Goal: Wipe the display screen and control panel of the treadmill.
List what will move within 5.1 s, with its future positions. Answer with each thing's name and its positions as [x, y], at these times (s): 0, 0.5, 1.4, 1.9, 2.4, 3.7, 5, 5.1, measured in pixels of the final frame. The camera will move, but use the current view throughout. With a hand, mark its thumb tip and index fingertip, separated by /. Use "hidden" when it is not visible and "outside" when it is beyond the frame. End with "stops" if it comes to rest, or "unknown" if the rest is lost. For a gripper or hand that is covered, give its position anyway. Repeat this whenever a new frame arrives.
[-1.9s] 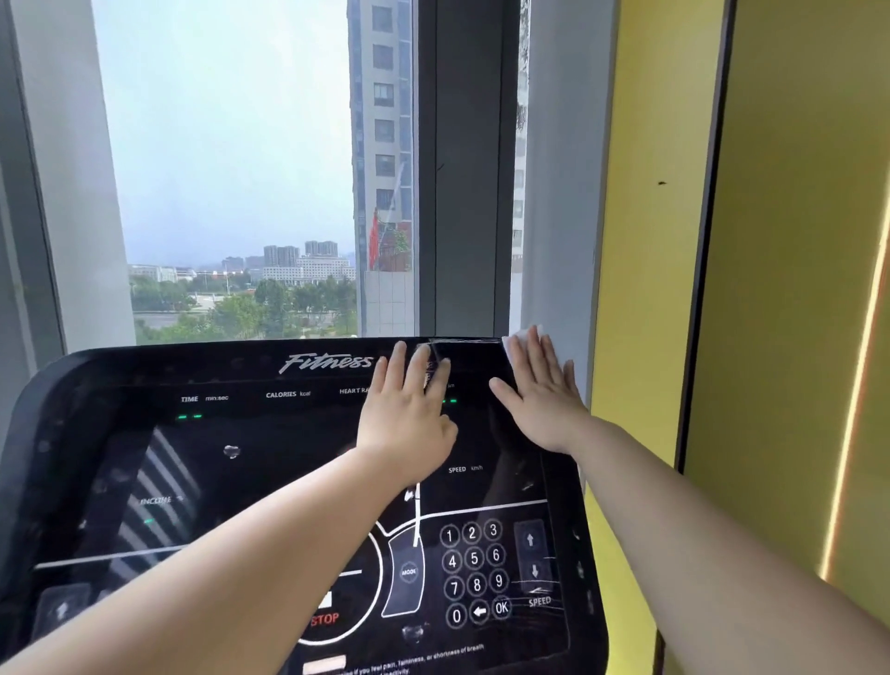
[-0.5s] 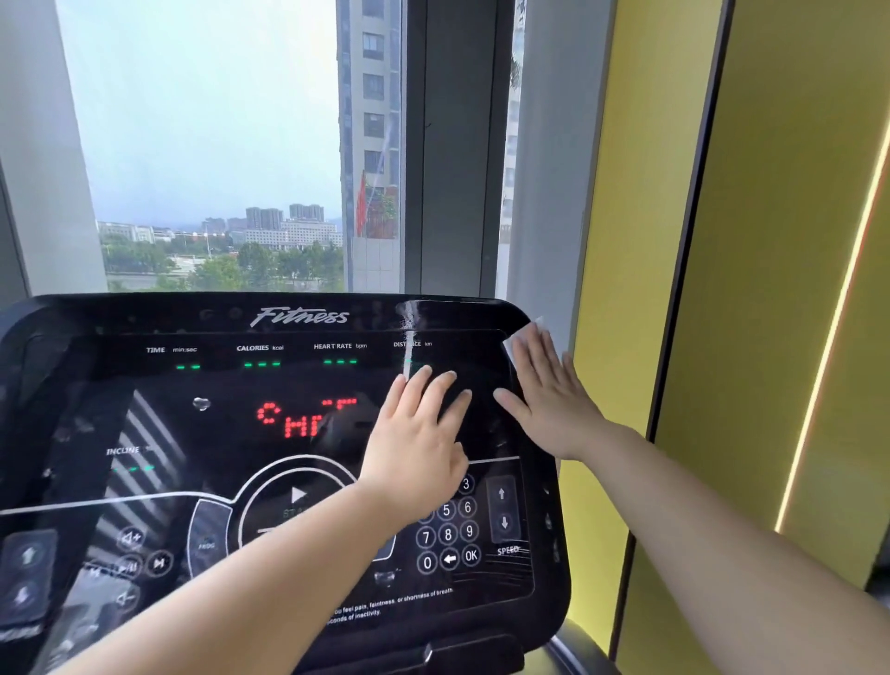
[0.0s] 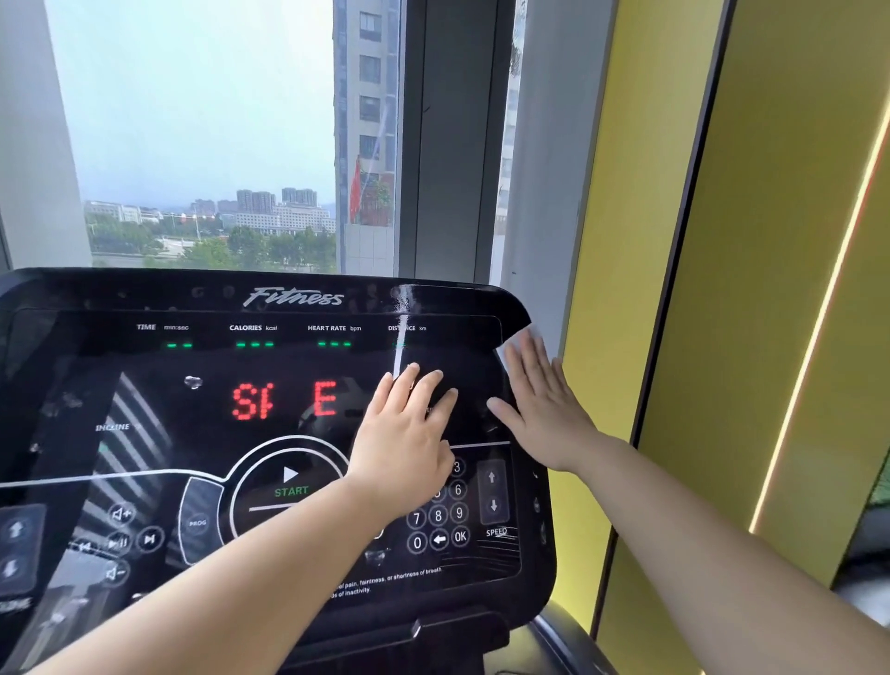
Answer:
white cleaning wipe: [526, 356] [521, 373] [532, 444] [532, 474] [534, 496] [541, 549] [481, 552] [471, 550]
left hand: [440, 445]/[434, 415] [448, 458]/[441, 424] [442, 514]/[435, 469] [438, 515]/[433, 465] [432, 522]/[433, 462] [411, 586]/[415, 526] [336, 618]/[351, 561] [313, 621]/[329, 565]
right hand: [489, 398]/[510, 340] [495, 416]/[503, 360] [512, 497]/[519, 430] [519, 533]/[518, 462] [529, 558]/[519, 484] [516, 602]/[528, 525] [462, 633]/[467, 530] [441, 644]/[446, 534]

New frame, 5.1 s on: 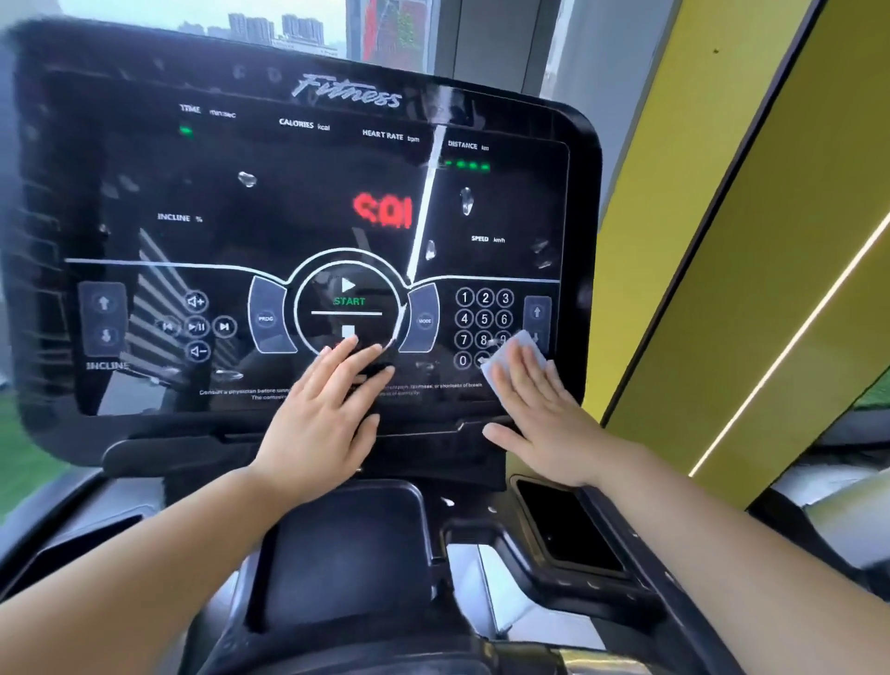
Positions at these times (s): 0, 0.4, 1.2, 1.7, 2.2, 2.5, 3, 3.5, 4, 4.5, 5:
white cleaning wipe: [517, 366] [505, 366] [431, 370] [472, 372] [413, 380] [373, 379] [404, 375] [305, 378] [261, 371] [302, 367] [324, 368]
left hand: [373, 409]/[383, 371] [340, 414]/[350, 377] [321, 419]/[342, 383] [314, 424]/[342, 383] [233, 424]/[247, 377] [222, 424]/[221, 382] [216, 432]/[215, 386] [219, 436]/[218, 392] [177, 428]/[137, 381] [169, 432]/[134, 382] [163, 431]/[131, 382]
right hand: [490, 429]/[491, 356] [485, 432]/[487, 378] [426, 442]/[393, 378] [459, 430]/[451, 383] [409, 453]/[378, 388] [365, 456]/[337, 389] [385, 436]/[379, 383] [291, 455]/[273, 385] [228, 463]/[220, 377] [267, 441]/[275, 379] [293, 433]/[311, 385]

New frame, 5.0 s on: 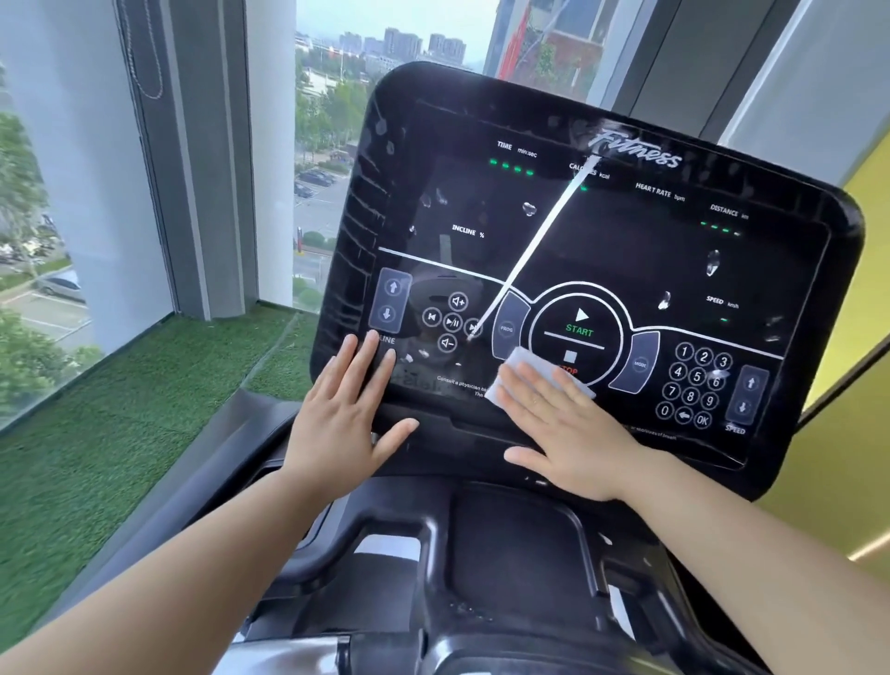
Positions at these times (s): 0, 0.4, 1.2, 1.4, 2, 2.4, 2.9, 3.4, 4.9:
white cleaning wipe: [533, 383] [475, 360] [517, 366] [459, 357] [427, 356] [461, 367] [416, 352] [394, 344] [419, 272]
left hand: [415, 404]/[380, 354] [415, 407]/[381, 353] [366, 390]/[350, 330] [350, 388]/[347, 338] [336, 396]/[346, 347] [327, 392]/[343, 346] [326, 392]/[346, 343] [337, 383]/[350, 340] [360, 312]/[355, 279]
right hand: [503, 434]/[508, 393] [452, 430]/[441, 355] [481, 417]/[489, 370] [421, 419]/[424, 353] [401, 420]/[391, 355] [433, 429]/[426, 375] [394, 410]/[381, 348] [358, 409]/[358, 341] [395, 318]/[374, 271]

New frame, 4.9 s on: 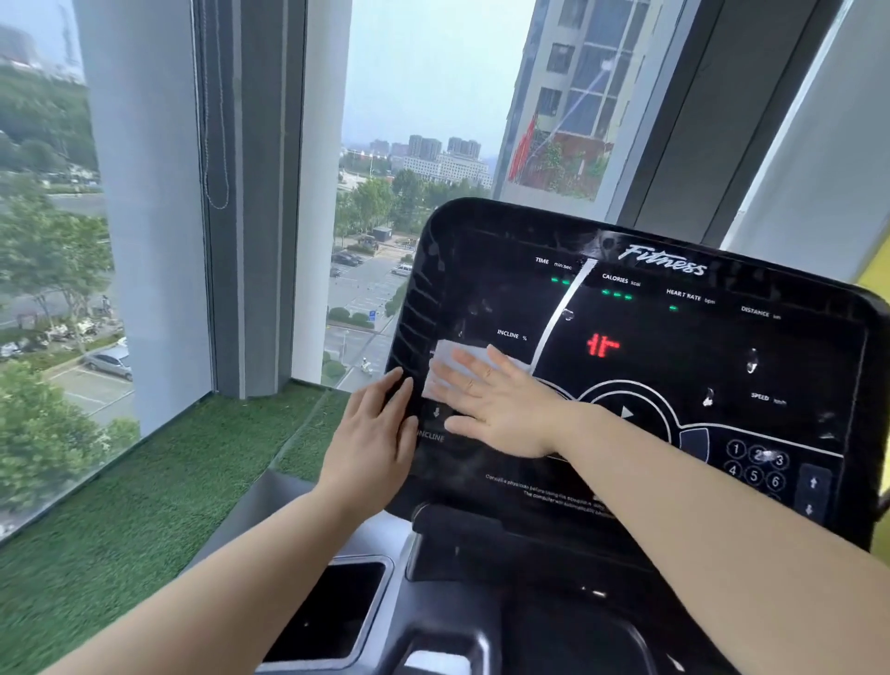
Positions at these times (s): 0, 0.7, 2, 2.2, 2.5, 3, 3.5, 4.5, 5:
white cleaning wipe: [467, 373] [470, 364] [542, 290] [504, 302] [562, 323] [586, 330] [614, 308] [661, 321] [675, 319]
left hand: [415, 414]/[405, 379] [428, 390]/[420, 338] [438, 373]/[424, 353] [436, 387]/[423, 362] [453, 364]/[437, 306] [453, 362]/[440, 304] [491, 353]/[479, 295] [555, 366]/[537, 324] [551, 372]/[534, 332]
right hand: [445, 418]/[425, 371] [426, 434]/[420, 366] [485, 294]/[518, 255] [439, 319]/[480, 271] [502, 329]/[538, 285] [521, 324]/[566, 288] [560, 312]/[585, 268] [599, 333]/[633, 288] [617, 335]/[643, 287]

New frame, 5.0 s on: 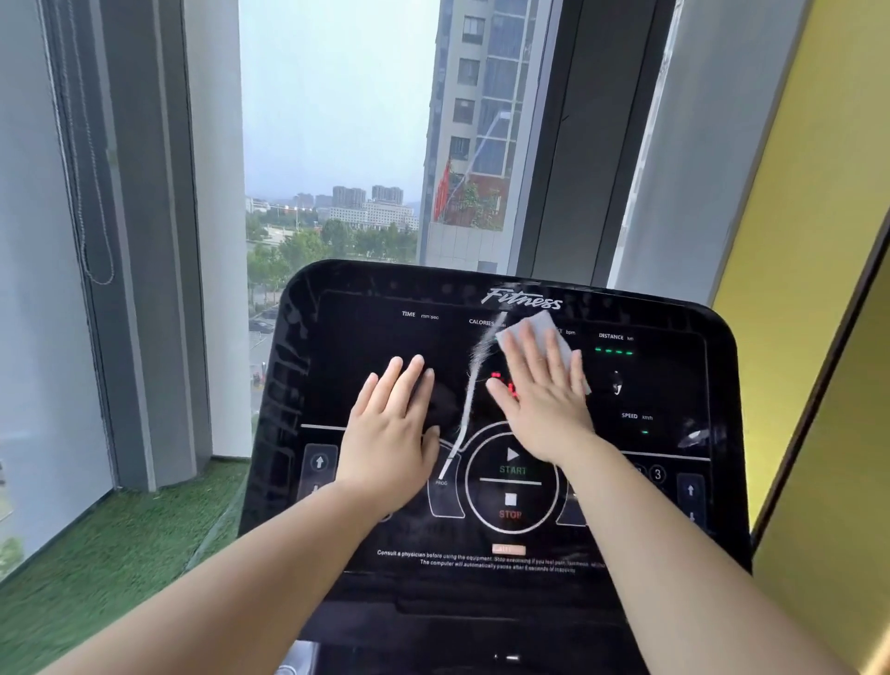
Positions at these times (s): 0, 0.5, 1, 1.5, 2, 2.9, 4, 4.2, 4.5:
white cleaning wipe: [540, 355] [568, 361] [565, 355] [591, 366] [613, 388] [602, 427] [614, 418] [538, 437] [611, 397]
left hand: [431, 425]/[416, 385] [430, 422]/[414, 384] [442, 420]/[426, 374] [495, 440]/[476, 402] [495, 442]/[476, 401] [497, 443]/[476, 400] [492, 436]/[476, 400] [490, 431]/[477, 401] [498, 427]/[480, 397]
right hand: [491, 377]/[507, 328] [513, 371]/[538, 324] [513, 376]/[533, 328] [543, 392]/[557, 342] [568, 414]/[584, 365] [552, 457]/[578, 400] [556, 424]/[592, 381] [488, 463]/[515, 418] [557, 410]/[582, 363]

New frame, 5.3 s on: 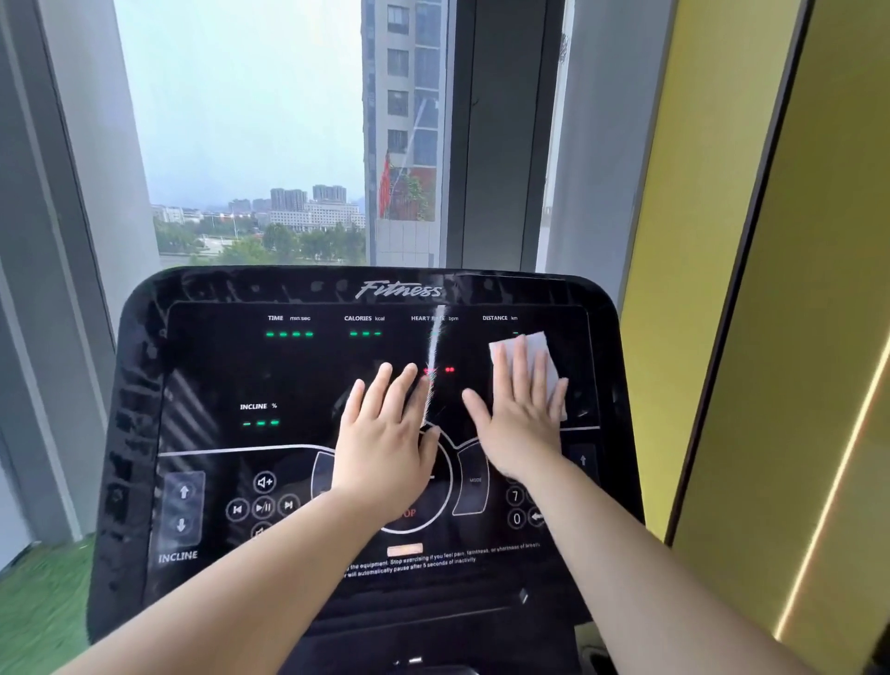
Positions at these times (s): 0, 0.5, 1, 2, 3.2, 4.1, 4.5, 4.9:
white cleaning wipe: [526, 376] [540, 377] [551, 400] [573, 401] [577, 429] [537, 513] [560, 504] [439, 530]
left hand: [429, 426]/[411, 394] [433, 430]/[413, 387] [437, 435]/[413, 389] [452, 430]/[411, 389] [442, 444]/[413, 396] [367, 549]/[362, 493] [367, 552]/[364, 494] [323, 552]/[329, 498]
right hand: [468, 385]/[502, 341] [478, 385]/[516, 339] [484, 414]/[532, 366] [512, 416]/[550, 363] [521, 453]/[547, 395] [455, 511]/[512, 462] [494, 509]/[542, 463] [352, 566]/[419, 491]

